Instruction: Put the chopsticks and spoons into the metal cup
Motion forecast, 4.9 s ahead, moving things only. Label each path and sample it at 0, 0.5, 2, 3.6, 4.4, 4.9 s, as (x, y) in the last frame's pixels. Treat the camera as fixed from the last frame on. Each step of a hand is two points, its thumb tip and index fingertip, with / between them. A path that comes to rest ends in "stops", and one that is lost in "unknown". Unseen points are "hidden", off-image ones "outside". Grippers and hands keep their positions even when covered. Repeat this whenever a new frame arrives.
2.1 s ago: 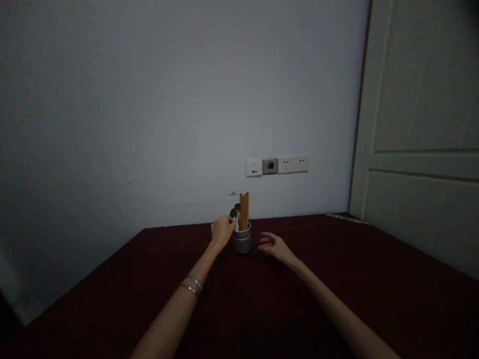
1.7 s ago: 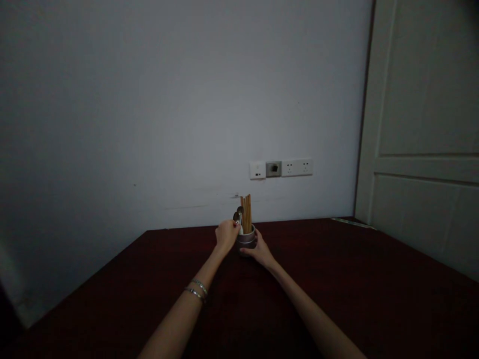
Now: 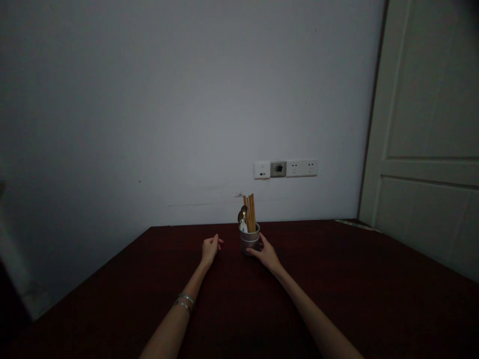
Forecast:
metal cup: (250, 238) (250, 240) (250, 240) (253, 240) (231, 234) (166, 243)
white ceramic spoon: (244, 227) (243, 227) (243, 227) (244, 227) (222, 222) (155, 232)
left hand: (218, 232)/(223, 243) (225, 240)/(227, 248) (228, 252)/(231, 252) (259, 240)/(245, 227) (235, 231)/(222, 221) (170, 237)/(156, 232)
right hand: (249, 250)/(256, 231) (273, 243)/(271, 235) (282, 247)/(276, 249) (280, 251)/(275, 251) stops

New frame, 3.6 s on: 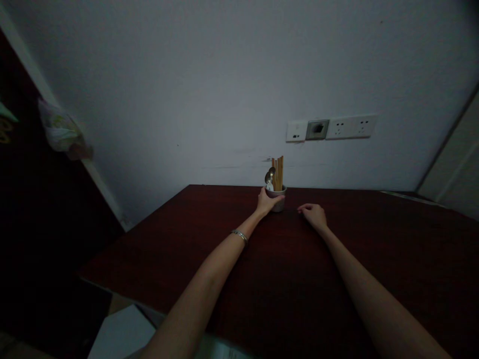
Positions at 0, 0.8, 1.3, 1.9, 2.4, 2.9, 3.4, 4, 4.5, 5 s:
metal cup: (277, 198) (256, 191) (201, 194) (195, 200) stops
white ceramic spoon: (269, 185) (248, 180) (193, 184) (187, 191) stops
left hand: (283, 198)/(270, 186) (261, 188)/(249, 180) (205, 189)/(193, 184) (199, 196)/(188, 191) (199, 197)/(188, 192) (199, 197)/(188, 191) (198, 207)/(184, 195) unknown
right hand: (304, 210)/(298, 210) (303, 211)/(298, 211) (302, 211)/(297, 212) (302, 211)/(297, 212) (302, 211)/(297, 213) (302, 211)/(297, 213) (301, 211)/(297, 212) (284, 192)/(279, 193) (233, 157)/(227, 157) (219, 161)/(213, 162)

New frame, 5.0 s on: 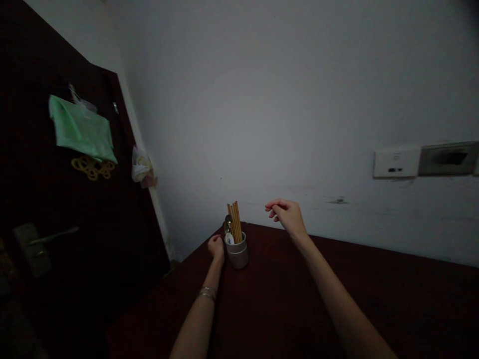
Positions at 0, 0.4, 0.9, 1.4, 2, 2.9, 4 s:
short metal spoon: hidden hidden (231, 225) (231, 218) (232, 205) (273, 233) (277, 243)
left hand: (220, 237)/(221, 235) (225, 213)/(223, 215) (226, 227)/(225, 229) unknown
right hand: (273, 208)/(266, 208) (271, 212)/(263, 213) (268, 219)/(261, 221) (269, 220)/(261, 222) (259, 222)/(254, 209) (277, 236)/(277, 238) (278, 247)/(282, 251)

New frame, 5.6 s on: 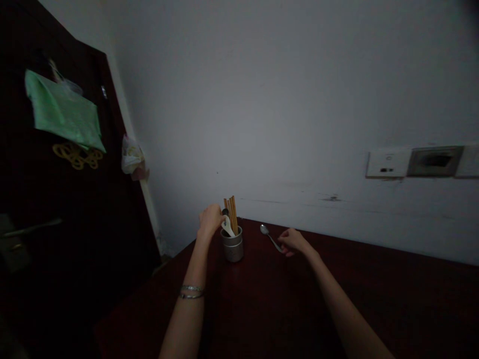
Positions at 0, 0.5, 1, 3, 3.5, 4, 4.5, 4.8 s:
white ceramic spoon: (228, 226) (224, 208) (207, 229) (207, 274) stops
long metal spoon: (228, 226) (228, 226) (228, 226) (228, 226) (229, 227) (228, 226) (222, 207) (227, 204)
left hand: (223, 217)/(221, 217) (216, 198)/(213, 201) (205, 217)/(208, 221) (216, 230)/(215, 235) (230, 222)/(229, 224) (229, 220)/(227, 224) (221, 196)/(221, 198) (225, 190)/(226, 193)
right hand: (278, 241)/(279, 241) (277, 232)/(275, 231) (276, 226)/(273, 225) (275, 229)/(275, 231) (274, 229)/(273, 232) (274, 228)/(274, 231) (276, 218)/(274, 218) (251, 216)/(249, 208)

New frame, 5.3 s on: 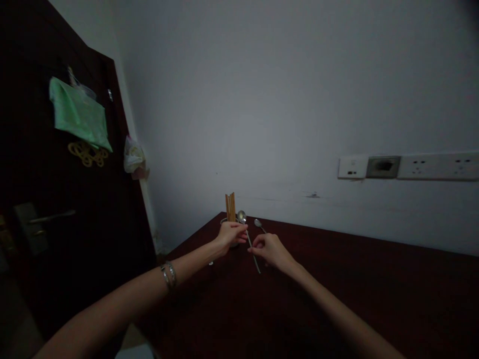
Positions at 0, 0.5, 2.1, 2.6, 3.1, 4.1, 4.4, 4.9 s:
long metal spoon: (250, 242) (266, 255) (258, 265) stops
wooden chopstick: hidden hidden hidden (229, 208) (223, 204) (224, 244) (216, 253) (186, 271)
wooden chopstick: hidden hidden hidden (229, 209) (222, 205) (226, 245) (231, 267) (240, 300)
left hand: (249, 226)/(247, 230) (259, 248)/(257, 253) (228, 210)/(227, 209) (230, 214)/(230, 215) (224, 204)/(223, 205) (226, 227)/(225, 230) (218, 234)/(218, 238) (195, 257)/(191, 257)
right hand: (249, 250)/(253, 251) (270, 261)/(268, 263) (268, 265)/(267, 271) (269, 264)/(265, 269) (269, 265)/(263, 265) (226, 246)/(225, 253) (229, 268)/(231, 274) (255, 307)/(255, 314)

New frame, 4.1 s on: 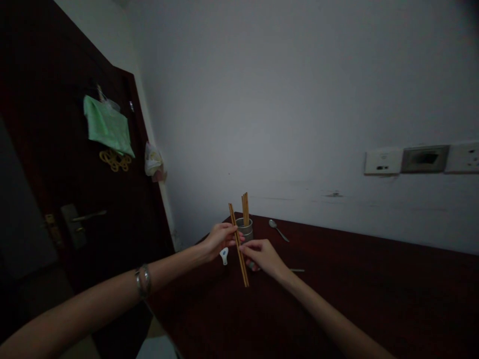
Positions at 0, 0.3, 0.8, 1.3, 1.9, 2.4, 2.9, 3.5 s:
wooden chopstick: (237, 245) (229, 254) (202, 270) stops
wooden chopstick: (239, 245) (246, 268) (256, 302) stops
wooden chopstick: hidden hidden hidden hidden hidden hidden (240, 210) (239, 188)
wooden chopstick: hidden hidden hidden hidden hidden hidden (241, 210) (242, 187)
left hand: (239, 227)/(238, 231) (232, 234)/(232, 238) (210, 256)/(206, 256) (209, 260)/(206, 256) (238, 212)/(233, 208) unknown
right hand: (240, 247)/(239, 253) (244, 270)/(246, 276) (272, 312)/(272, 319) (268, 308)/(269, 310) (291, 268)/(277, 264) (312, 271)/(296, 264) (313, 270)/(298, 263) (292, 229)/(283, 223)

